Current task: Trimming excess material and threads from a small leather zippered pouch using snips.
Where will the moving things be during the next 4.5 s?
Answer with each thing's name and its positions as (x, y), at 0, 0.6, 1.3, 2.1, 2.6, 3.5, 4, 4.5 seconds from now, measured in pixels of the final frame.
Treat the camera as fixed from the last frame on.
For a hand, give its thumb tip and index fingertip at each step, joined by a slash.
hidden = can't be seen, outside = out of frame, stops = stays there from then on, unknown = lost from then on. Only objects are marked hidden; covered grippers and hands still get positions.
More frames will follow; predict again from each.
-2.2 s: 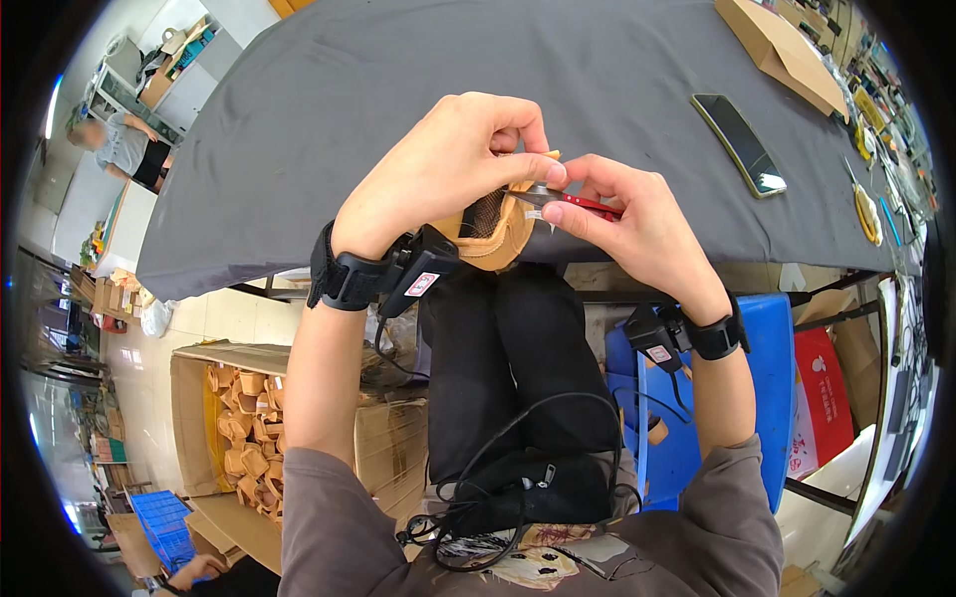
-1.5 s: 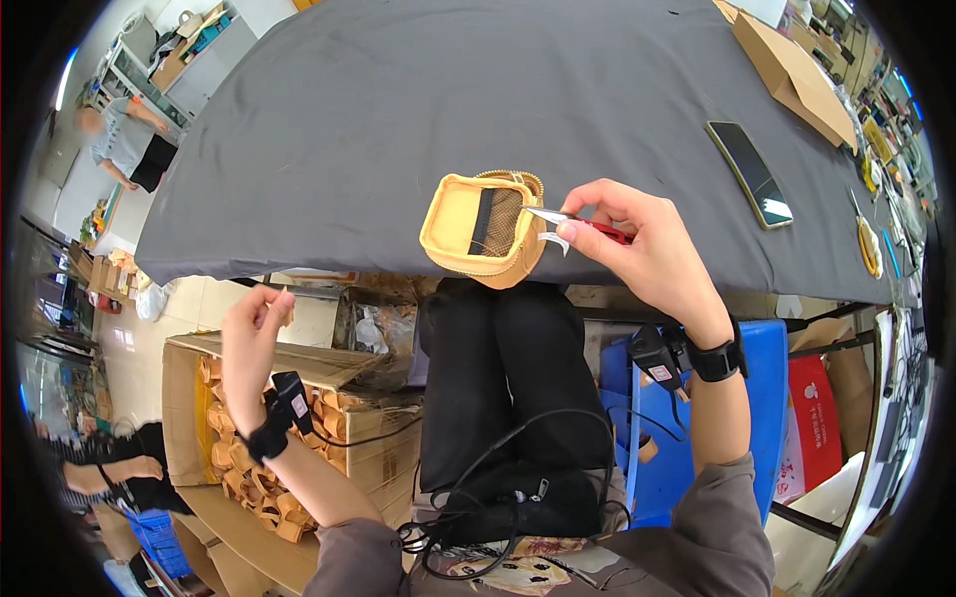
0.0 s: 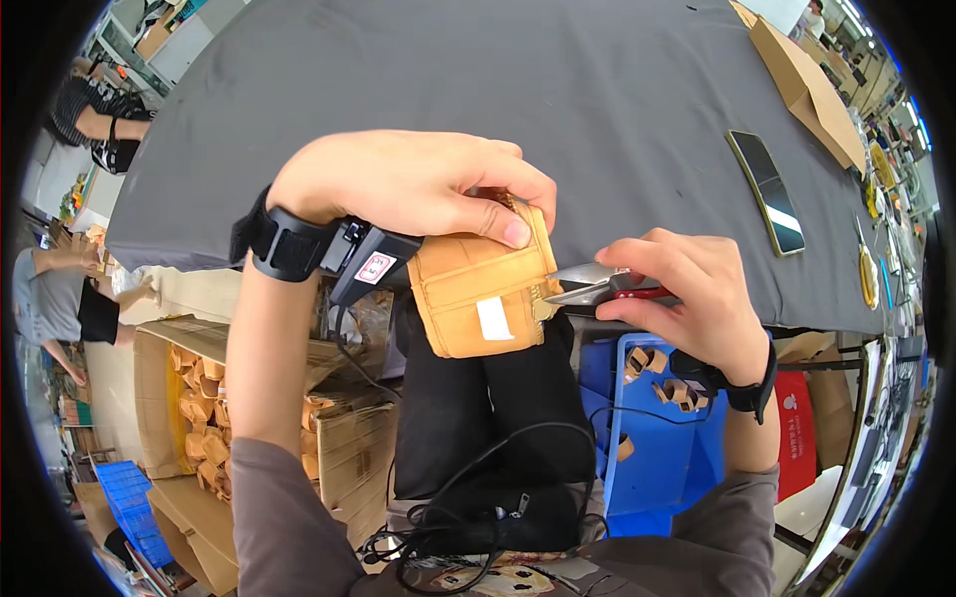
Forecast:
red-handled thread snips: (612, 285) (633, 283) (634, 279) (649, 279) (710, 246) (610, 321) (619, 332) (620, 336)
tan zippered pouch: (481, 281) (508, 273) (509, 276) (511, 278) (529, 147) (501, 252) (505, 259) (503, 263)
left hand: (527, 235)/(532, 231) (563, 239)/(549, 239) (570, 240)/(556, 236) (571, 243)/(559, 241) (492, 208)/(522, 163) (527, 325)/(536, 303) (529, 332)/(541, 311) (530, 337)/(538, 314)
right hand: (601, 306)/(612, 261) (632, 306)/(641, 262) (639, 298)/(645, 259) (648, 297)/(661, 268) (674, 267)/(695, 220) (581, 349)/(607, 307) (594, 351)/(617, 316) (595, 351)/(618, 318)

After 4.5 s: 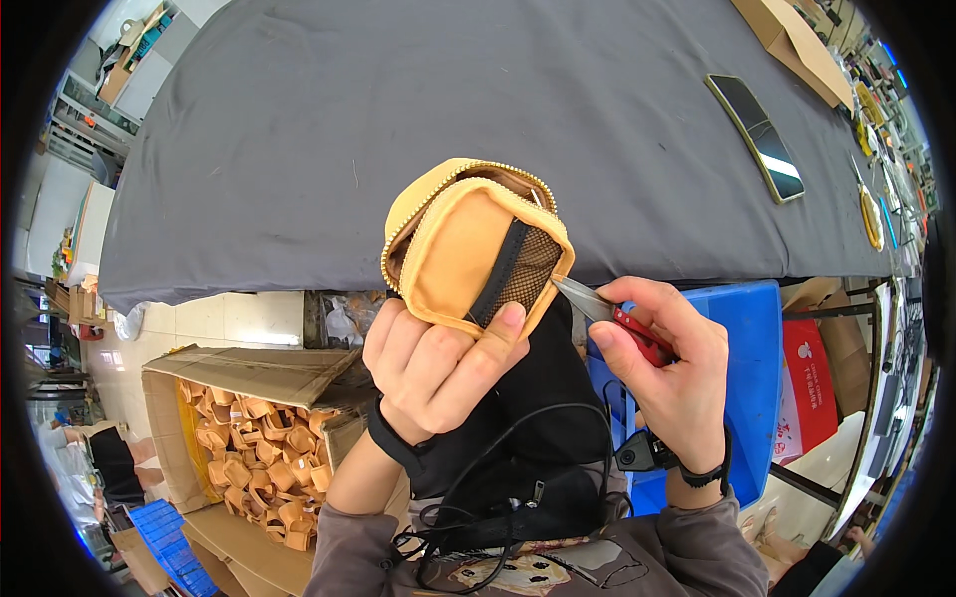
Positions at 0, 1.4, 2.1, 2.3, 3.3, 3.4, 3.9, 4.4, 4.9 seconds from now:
red-handled thread snips: (615, 313) (634, 307) (627, 305) (629, 308) (633, 279) (625, 302) (602, 328) (586, 345) (575, 357)
tan zippered pouch: (476, 249) (479, 249) (487, 248) (487, 247) (527, 321) (529, 328) (667, 351) hidden hidden
left hand: (518, 326)/(519, 303) (513, 327)/(520, 310) (516, 321)/(529, 312) (515, 318)/(530, 312) (488, 364)/(452, 366) (494, 365)/(457, 368) (463, 378)/(442, 384) (341, 397)/(323, 406) (376, 433)/(371, 441)
right hand: (590, 333)/(611, 294) (611, 326)/(626, 290) (610, 326)/(628, 291) (610, 325)/(628, 292) (605, 304)/(598, 299) (602, 322)/(599, 305) (664, 381)/(700, 338) (598, 371)/(614, 370) (555, 341)/(577, 359)

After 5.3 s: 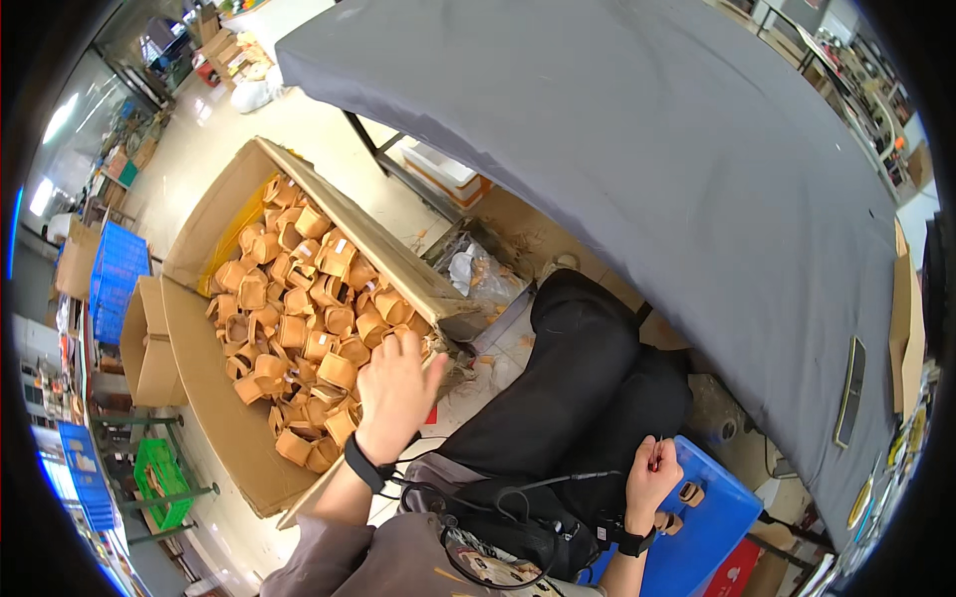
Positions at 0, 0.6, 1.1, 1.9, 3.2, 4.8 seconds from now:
red-handled thread snips: (654, 458) hidden hidden hidden (692, 493) hidden
gray waste bin with scraps: (482, 279) (474, 278) (463, 277) (512, 334) (569, 392) (569, 392)
left hand: (442, 355)/(414, 354) (482, 324)/(477, 318) (468, 315)/(464, 317) (473, 304)/(471, 306) unknown
right hand: (650, 438)/(653, 461) (692, 500)/(679, 519) (669, 491)/(663, 510) (687, 490)/(675, 513) (693, 481)/(683, 502) (689, 484)/(678, 502)

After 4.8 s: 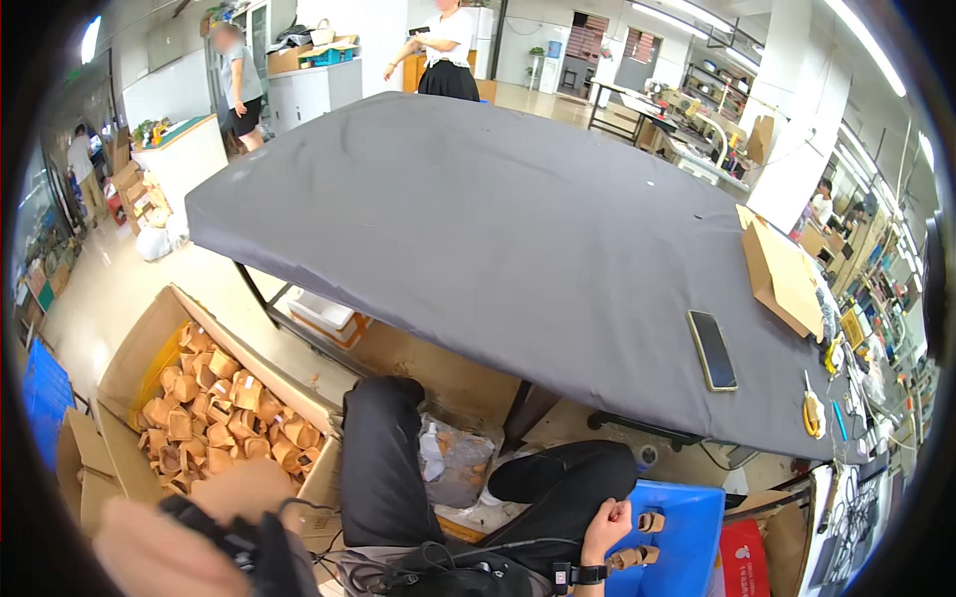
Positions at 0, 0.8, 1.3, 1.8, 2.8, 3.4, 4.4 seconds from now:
red-handled thread snips: hidden hidden hidden hidden hidden (614, 478) (620, 401)
tan zippered pouch: hidden hidden hidden hidden hidden (372, 317) (553, 359)
right hand: (611, 499)/(611, 517) (617, 496)/(618, 515) (621, 493)/(620, 511) (623, 494)/(619, 510) (609, 496)/(608, 514) (584, 458)/(595, 482) (598, 399)/(618, 403)

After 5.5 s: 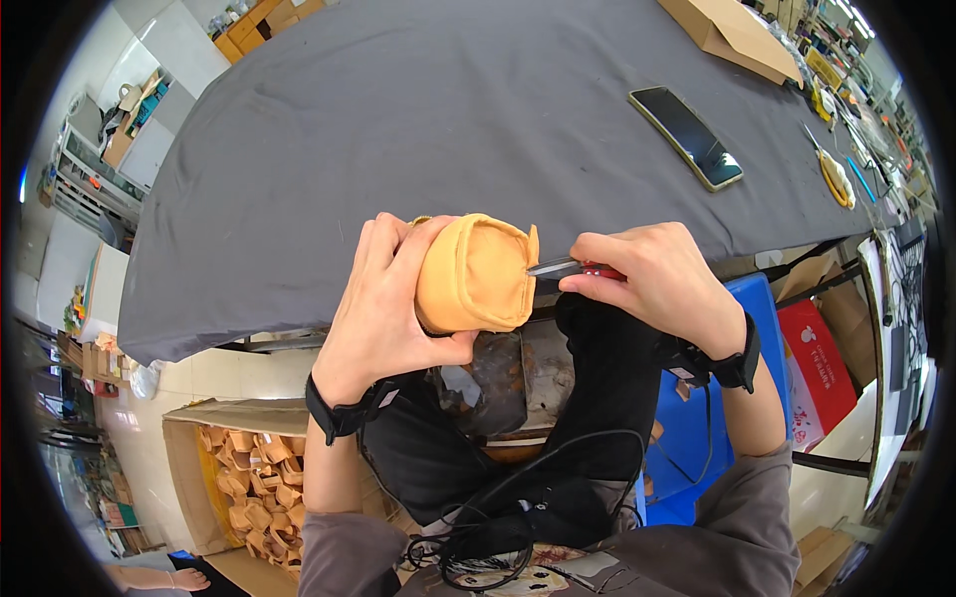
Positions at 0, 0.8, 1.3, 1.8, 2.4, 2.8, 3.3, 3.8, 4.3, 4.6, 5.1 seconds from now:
red-handled thread snips: (580, 269) (562, 268) (566, 267) (561, 264) (579, 275) (519, 337) (526, 336) (539, 336) (543, 324) (560, 309) (569, 256)
tan zippered pouch: (475, 275) (445, 276) (451, 280) (458, 279) (402, 338) (467, 376) (479, 379) (481, 378) (482, 381) (471, 357) (447, 241)
left hand: (462, 327)/(454, 223) (443, 329)/(411, 234) (446, 331)/(413, 232) (452, 331)/(423, 231) (333, 366)/(377, 315) (387, 392)/(444, 346) (402, 401)/(457, 350) (410, 390)/(463, 347) (415, 381)/(463, 350) (395, 363)/(449, 328) (436, 287)/(413, 217)
right hand: (573, 287)/(599, 267) (549, 292)/(579, 265) (553, 290)/(580, 260) (549, 286)/(577, 260) (546, 302)/(566, 263) (506, 364)/(518, 325) (513, 360)/(534, 332) (526, 358)/(544, 327) (530, 350)/(550, 322) (530, 333)/(545, 304) (509, 287)/(544, 273)

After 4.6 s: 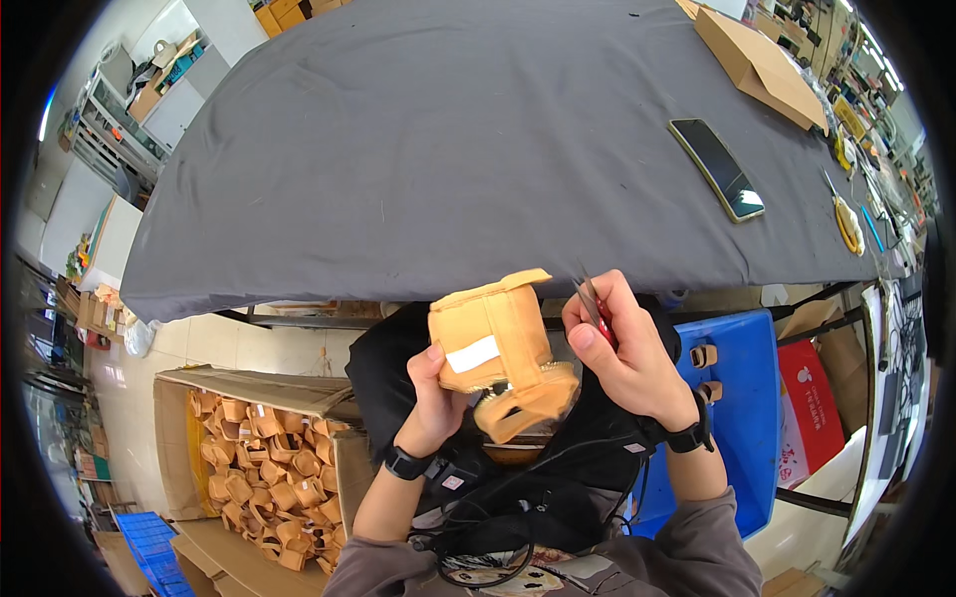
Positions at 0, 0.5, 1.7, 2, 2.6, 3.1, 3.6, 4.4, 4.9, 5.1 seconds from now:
red-handled thread snips: (595, 309) (608, 262) (605, 278) (542, 335) (581, 306) (581, 309) (584, 299) (571, 238) (602, 268) (602, 261)
tan zippered pouch: (497, 349) (495, 231) (522, 210) (525, 217) (527, 223) (530, 220) (528, 218) (491, 237) (544, 240) (545, 245)
left hand: (423, 345)/(477, 319) (480, 274)/(461, 205) (509, 267)/(539, 235) (521, 273)/(534, 247) (524, 270)/(537, 256) (525, 281)/(531, 265) (527, 267)/(525, 256) (501, 241)/(471, 177) (577, 236)/(539, 189) (574, 228)/(567, 204)
right hand: (566, 327)/(579, 304) (550, 283)/(582, 275) (549, 288)/(571, 268) (516, 326)/(520, 301) (560, 313)/(589, 302) (558, 314)/(583, 298) (561, 307)/(588, 298) (528, 239)/(536, 233) (563, 259)/(559, 263) (564, 260)/(561, 266)

